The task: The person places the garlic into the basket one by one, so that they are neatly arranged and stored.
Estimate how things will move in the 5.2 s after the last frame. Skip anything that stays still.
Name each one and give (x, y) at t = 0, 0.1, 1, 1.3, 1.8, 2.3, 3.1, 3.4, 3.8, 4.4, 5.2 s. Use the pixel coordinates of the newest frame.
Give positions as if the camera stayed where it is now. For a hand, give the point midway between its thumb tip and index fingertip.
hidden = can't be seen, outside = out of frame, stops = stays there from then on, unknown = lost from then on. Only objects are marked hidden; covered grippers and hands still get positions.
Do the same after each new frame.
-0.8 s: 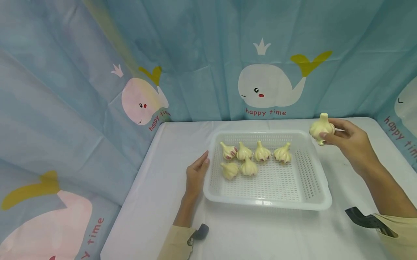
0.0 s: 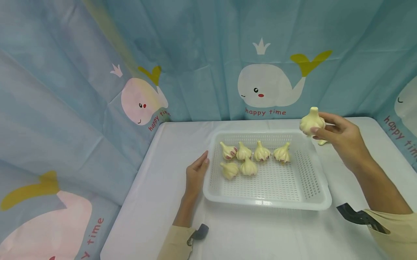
white garlic bulb: (312, 123) (311, 122) (297, 122) (291, 122) (282, 126) (274, 130) (266, 143) (264, 148) (263, 154) (265, 162) (264, 168)
right hand: (314, 122) (312, 121) (297, 120) (292, 121) (282, 125) (275, 129) (266, 142) (264, 146) (264, 153) (265, 161) (264, 169)

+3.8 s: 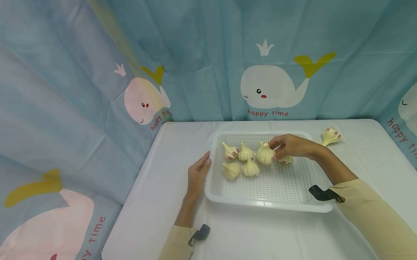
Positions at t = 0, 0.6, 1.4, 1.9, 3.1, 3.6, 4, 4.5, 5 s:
white garlic bulb: (265, 155) (267, 163) (266, 169) stops
right hand: (266, 154) (267, 162) (267, 170) (267, 170) (277, 150) (295, 139) (314, 132) (329, 128) (338, 129)

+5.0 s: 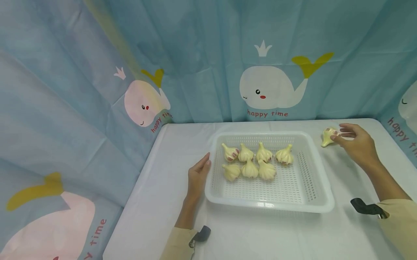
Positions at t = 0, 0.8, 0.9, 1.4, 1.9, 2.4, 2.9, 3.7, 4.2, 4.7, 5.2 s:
purple-streaked garlic bulb: (330, 136) (330, 136) (330, 136) (330, 136) (327, 137) (328, 139) (330, 142) (332, 144) (335, 143) (331, 138) (325, 132)
right hand: (337, 129) (338, 131) (338, 131) (334, 134) (329, 132) (330, 136) (328, 139) (331, 142) (333, 140) (330, 133) (324, 128)

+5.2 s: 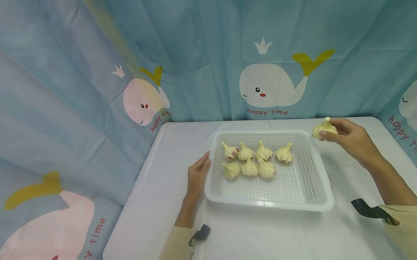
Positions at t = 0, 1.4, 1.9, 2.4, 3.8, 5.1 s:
purple-streaked garlic bulb: (325, 131) (310, 119) (302, 119) (292, 124) (282, 148) (286, 174)
right hand: (324, 126) (308, 115) (299, 115) (289, 122) (279, 145) (279, 155)

